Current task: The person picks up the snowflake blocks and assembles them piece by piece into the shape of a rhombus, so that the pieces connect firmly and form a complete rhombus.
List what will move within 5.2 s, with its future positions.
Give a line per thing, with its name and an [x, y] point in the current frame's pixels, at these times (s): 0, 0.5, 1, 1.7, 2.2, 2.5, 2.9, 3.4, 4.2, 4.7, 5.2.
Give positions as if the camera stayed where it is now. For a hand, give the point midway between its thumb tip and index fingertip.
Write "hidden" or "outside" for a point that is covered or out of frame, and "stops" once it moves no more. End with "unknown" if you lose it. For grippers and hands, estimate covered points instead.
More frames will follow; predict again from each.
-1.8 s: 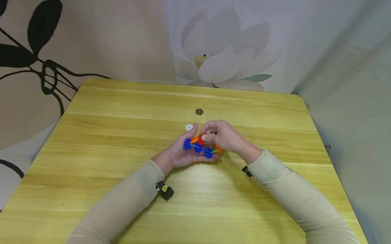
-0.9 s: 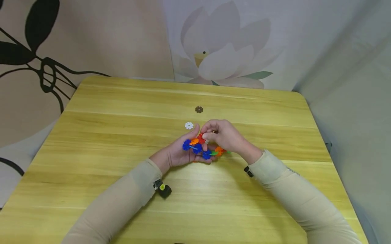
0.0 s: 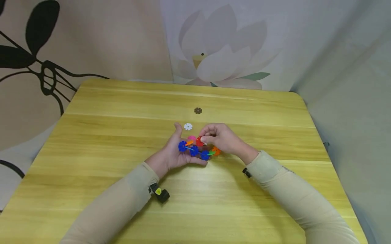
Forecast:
brown snowflake block: [198, 110] [198, 110] [198, 110] [198, 110] [198, 110] [198, 110] [205, 124] [204, 134] [200, 138] stops
left hand: [187, 130] [191, 129] [197, 144] [199, 146] [199, 146] [200, 146] [199, 146] [200, 146] [200, 147] [198, 140] [196, 138]
right hand: [196, 139] [196, 135] [195, 134] [192, 137] [196, 126] [196, 111] [200, 122] [199, 135] [200, 135] [196, 135] [193, 137]

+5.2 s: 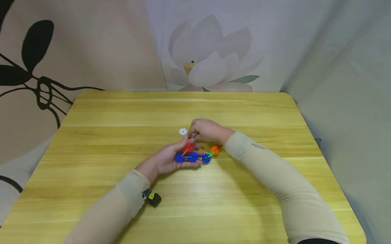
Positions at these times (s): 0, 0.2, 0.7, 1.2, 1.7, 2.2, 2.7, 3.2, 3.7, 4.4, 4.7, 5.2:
red snowflake block: [189, 147] [188, 147] [188, 148] [187, 151] [187, 153] [187, 154] [187, 154] [188, 153] [190, 154] [190, 154] [189, 154] [188, 157]
brown snowflake block: [194, 140] [193, 141] [194, 141] hidden hidden hidden hidden [192, 147] [193, 147] [193, 148] [193, 148] [191, 150]
white snowflake block: [194, 139] [196, 138] [201, 135] [198, 136] [198, 138] [197, 139] [197, 140] [196, 142] [197, 141] [197, 142] [197, 142] [194, 143]
white snowflake block: [183, 131] [183, 131] [183, 131] [183, 131] [183, 131] [183, 131] [183, 131] [194, 127] [203, 132] [205, 139] [204, 139] [201, 141]
left hand: [190, 141] [190, 141] [193, 144] [193, 145] [194, 146] [193, 146] [194, 147] [192, 146] [195, 147] [194, 146] stops
right hand: [188, 140] [192, 137] [197, 134] [194, 137] [194, 137] [193, 139] [191, 131] [190, 131] [199, 134] [200, 142] [199, 142] [196, 141]

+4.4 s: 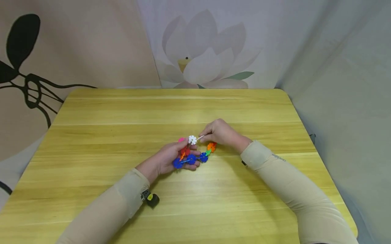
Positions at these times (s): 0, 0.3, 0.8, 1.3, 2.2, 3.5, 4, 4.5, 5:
multicolored snowflake block assembly: [194, 155] [194, 155] [193, 156] [192, 157] [181, 137] [189, 139] [189, 140] [191, 143] [193, 145]
red snowflake block: [185, 152] [185, 153] [184, 155] [183, 155] [171, 138] [179, 140] [179, 141] [182, 144] [183, 146]
brown snowflake block: [189, 146] [188, 147] [186, 148] [185, 149] [170, 131] [179, 134] [179, 134] [183, 136] [184, 138]
white snowflake block: [192, 140] [192, 140] [189, 142] [187, 141] [169, 124] [179, 127] [179, 127] [184, 129] [186, 131]
white snowflake block: [200, 137] [200, 137] [197, 139] [193, 138] [172, 119] [184, 121] [184, 121] [190, 124] [192, 127]
orange snowflake block: hidden hidden hidden hidden [187, 160] [216, 138] [218, 140] [200, 117] [198, 121]
pink snowflake block: [182, 140] [182, 140] [182, 140] hidden hidden [217, 127] stops
left hand: [190, 144] [189, 143] [188, 143] [187, 142] [172, 120] [182, 122] [181, 123] [186, 126] [188, 127]
right hand: [196, 140] [195, 140] [192, 139] [188, 139] [209, 132] [212, 139] [214, 140] [197, 114] [194, 118]

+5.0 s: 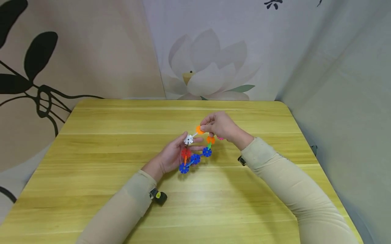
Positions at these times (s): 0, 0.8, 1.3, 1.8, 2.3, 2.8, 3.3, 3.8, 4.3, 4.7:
multicolored snowflake block assembly: [195, 153] [192, 155] [192, 155] [193, 156] [193, 158] [197, 161] [186, 154] [190, 154] stops
red snowflake block: [186, 154] [183, 157] [183, 158] [184, 159] [183, 161] [188, 165] [177, 161] [182, 163] stops
brown snowflake block: [188, 146] hidden hidden hidden hidden [186, 159] [183, 158] [181, 157] stops
white snowflake block: [189, 140] [183, 141] [184, 142] [183, 143] [183, 146] [186, 152] [174, 149] [179, 150] stops
white snowflake block: [195, 135] [190, 139] [191, 139] [190, 141] [190, 143] [190, 146] [188, 144] [186, 143] stops
orange snowflake block: [200, 129] [196, 134] [196, 135] [195, 136] [193, 138] [194, 140] [180, 136] [187, 138] stops
left hand: [191, 136] [192, 140] [193, 140] [191, 142] [191, 140] [189, 139] [182, 143] [186, 141] [180, 136] [178, 135]
right hand: [197, 127] [193, 132] [192, 132] [192, 135] [189, 136] [188, 127] [227, 125] [217, 136] stops

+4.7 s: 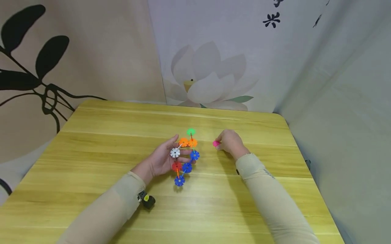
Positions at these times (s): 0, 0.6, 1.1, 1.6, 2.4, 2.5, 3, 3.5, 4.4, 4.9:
pink snowflake block: [216, 144] [217, 144] [214, 128] [192, 129] [193, 131] [193, 132] [192, 132] [192, 132] [190, 134] [192, 139]
left hand: [175, 140] [178, 139] [185, 145] [186, 142] [189, 141] [188, 141] [187, 142] [187, 140] [186, 143] [186, 146]
right hand: [213, 144] [214, 146] [212, 131] [190, 128] [191, 131] [190, 131] [189, 131] [189, 131] [195, 132] [193, 132]

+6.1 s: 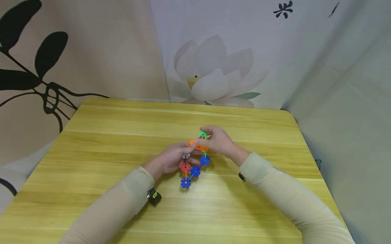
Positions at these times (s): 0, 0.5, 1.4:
multicolored snowflake block assembly: [195, 161] [196, 163] [193, 151]
red snowflake block: [186, 167] [187, 169] [187, 159]
brown snowflake block: [186, 161] [187, 163] [185, 153]
white snowflake block: [186, 155] [187, 157] [183, 146]
orange snowflake block: [194, 144] [195, 146] [189, 137]
left hand: [195, 147] [196, 148] [185, 132]
right hand: [194, 134] [195, 136] [201, 145]

